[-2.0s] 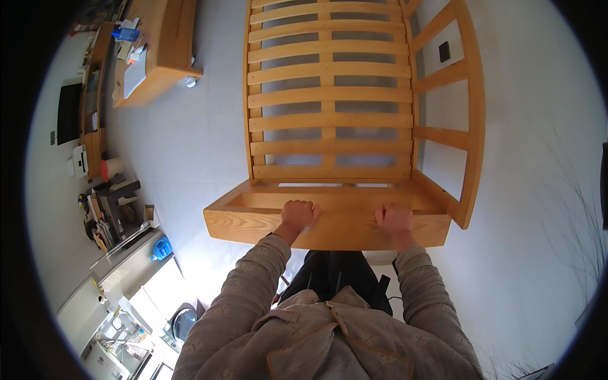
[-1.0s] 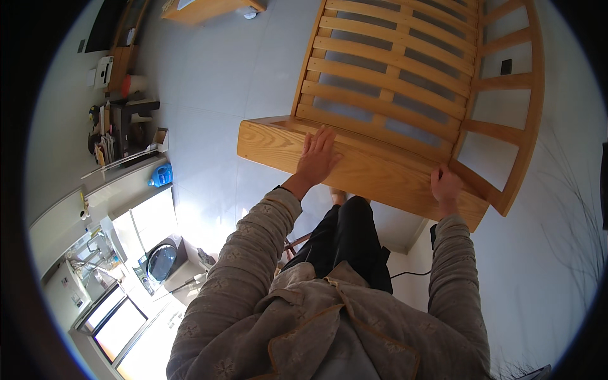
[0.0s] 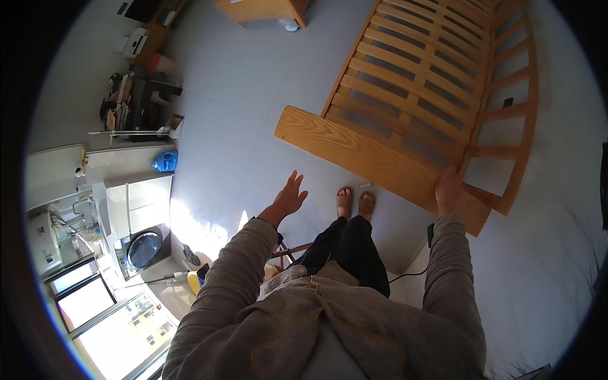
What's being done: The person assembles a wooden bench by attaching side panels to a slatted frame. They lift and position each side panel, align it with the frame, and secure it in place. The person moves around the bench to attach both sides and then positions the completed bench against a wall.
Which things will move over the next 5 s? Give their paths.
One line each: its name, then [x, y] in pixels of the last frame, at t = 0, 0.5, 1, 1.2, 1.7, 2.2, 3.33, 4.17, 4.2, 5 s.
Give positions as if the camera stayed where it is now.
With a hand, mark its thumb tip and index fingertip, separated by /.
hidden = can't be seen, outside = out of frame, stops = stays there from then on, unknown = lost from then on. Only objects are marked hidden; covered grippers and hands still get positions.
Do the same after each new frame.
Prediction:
left hand: [305, 192]/[301, 175] [282, 163]/[278, 150] [230, 148]/[230, 146] [210, 148]/[209, 149] [235, 75]/[237, 78] outside outside unknown
right hand: [444, 174]/[448, 174] [411, 201]/[420, 186] [356, 163]/[361, 165] [316, 136]/[332, 135] [322, 132]/[347, 144] [343, 51]/[349, 58] outside outside outside outside

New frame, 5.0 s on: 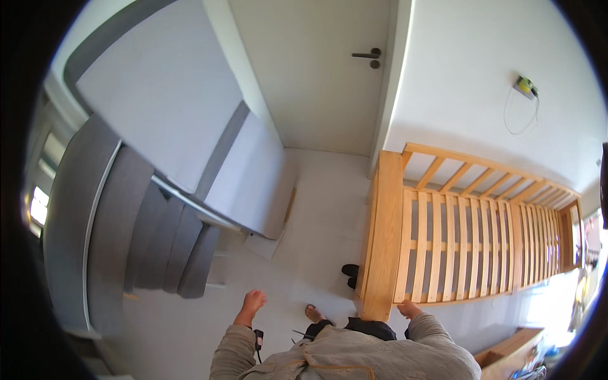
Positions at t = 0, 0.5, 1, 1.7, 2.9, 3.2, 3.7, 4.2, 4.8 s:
wooden slatted bench frame: [485, 237] [485, 237] [485, 237] [475, 199] [474, 205] [473, 203] [471, 203] [470, 204] [466, 206]
left hand: [263, 290]/[265, 293] [313, 227]/[312, 231] [330, 172]/[327, 178] [377, 164]/[370, 171] [381, 170]/[378, 173] [381, 170]/[378, 173] [380, 170]/[378, 173] stops
right hand: [398, 305]/[402, 305] [373, 308]/[389, 304] [385, 281]/[392, 282] [397, 223]/[394, 233] [390, 239]/[387, 241] [391, 239]/[388, 241] [392, 237]/[389, 239] stops

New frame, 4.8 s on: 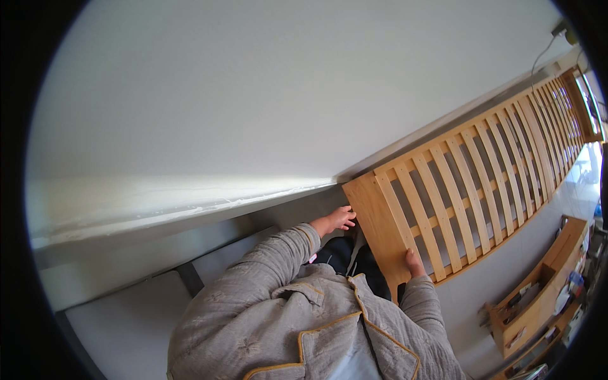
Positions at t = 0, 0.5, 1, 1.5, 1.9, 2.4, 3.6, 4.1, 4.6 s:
wooden slatted bench frame: [485, 185] [490, 187] [508, 145] stops
left hand: [357, 212]/[354, 208] [367, 236]/[365, 238] [414, 319]/[410, 312] [455, 339]/[451, 335] [490, 321]/[485, 319] [497, 271]/[494, 272] [601, 175]/[599, 176] unknown
right hand: [407, 248]/[406, 251] [412, 260]/[415, 256] [399, 358]/[395, 360] [395, 371]/[394, 369] [433, 375]/[431, 375] [494, 334]/[491, 333] [579, 256]/[576, 258] [600, 206]/[599, 207] unknown

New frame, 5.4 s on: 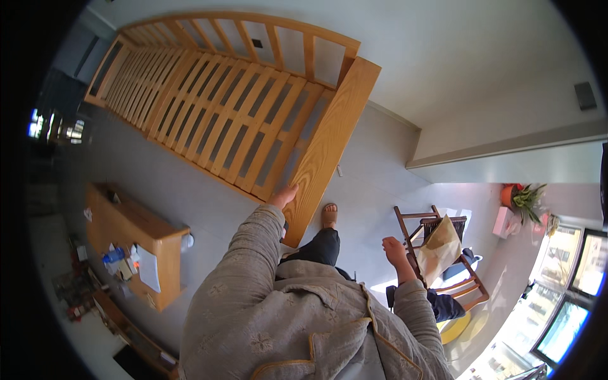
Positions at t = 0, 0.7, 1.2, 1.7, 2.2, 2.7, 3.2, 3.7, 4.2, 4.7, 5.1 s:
wooden slatted bench frame: [204, 100] [204, 100] [235, 105] [224, 76] [220, 66] [219, 74] [223, 66] [218, 66] [189, 63] [186, 65] [194, 59]
left hand: [298, 185]/[291, 187] [315, 144]/[293, 130] [311, 148]/[299, 147] [308, 163]/[309, 174] [311, 168]/[311, 174] [311, 167]/[311, 173] [312, 167]/[311, 174] [312, 161]/[309, 174] [317, 152]/[311, 156] [317, 145]/[311, 156] [313, 138]/[311, 153]
right hand: [386, 241]/[385, 241] [365, 151]/[362, 139] [363, 106]/[365, 116] [381, 91]/[369, 98] [379, 88]/[367, 98] unknown

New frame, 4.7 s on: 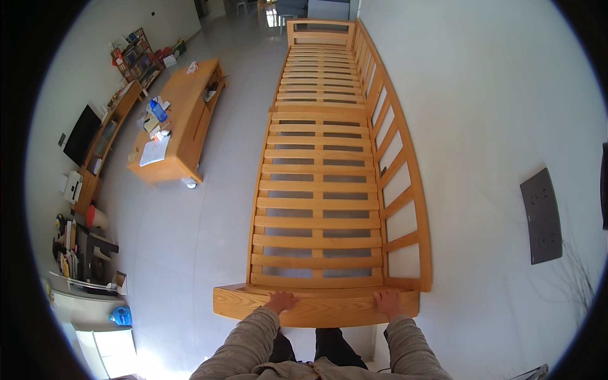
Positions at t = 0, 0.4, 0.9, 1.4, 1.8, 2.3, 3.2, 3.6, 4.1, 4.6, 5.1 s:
wooden slatted bench frame: [328, 133] [338, 140] [335, 137] [315, 144] [339, 131] stops
left hand: [300, 298]/[291, 295] [304, 294]/[293, 294] [303, 294]/[294, 295] [301, 303]/[297, 298] [240, 319]/[243, 315] [183, 330]/[185, 333] [165, 177]/[167, 181] [176, 121]/[178, 126] [214, 78]/[215, 83] [231, 52]/[230, 56] [245, 31]/[245, 35]
right hand: [376, 297]/[379, 295] [382, 291]/[383, 295] [380, 291]/[383, 293] [378, 299]/[378, 295] [302, 314]/[309, 301] [241, 311]/[262, 295] [225, 220]/[232, 226] [234, 178]/[238, 184] [270, 120]/[272, 125] [266, 90]/[267, 95] [277, 67]/[280, 71]

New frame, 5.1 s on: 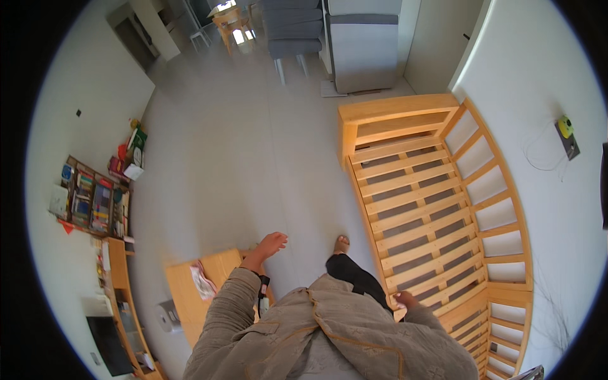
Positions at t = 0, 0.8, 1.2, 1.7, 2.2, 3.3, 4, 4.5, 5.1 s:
wooden slatted bench frame: [442, 275] [442, 275] [442, 275] [442, 275] [442, 275] [467, 170] [474, 188] [465, 186] [472, 196]
left hand: [285, 236]/[286, 238] [274, 97]/[274, 102] [313, 67]/[311, 72] [359, 56]/[356, 58] [407, 71]/[404, 73] [436, 107]/[433, 111] stops
right hand: [391, 295]/[394, 296] [358, 169]/[361, 173] [354, 131]/[366, 145] [365, 136]/[361, 149] [393, 116]/[399, 126] [406, 130]/[402, 133] stops

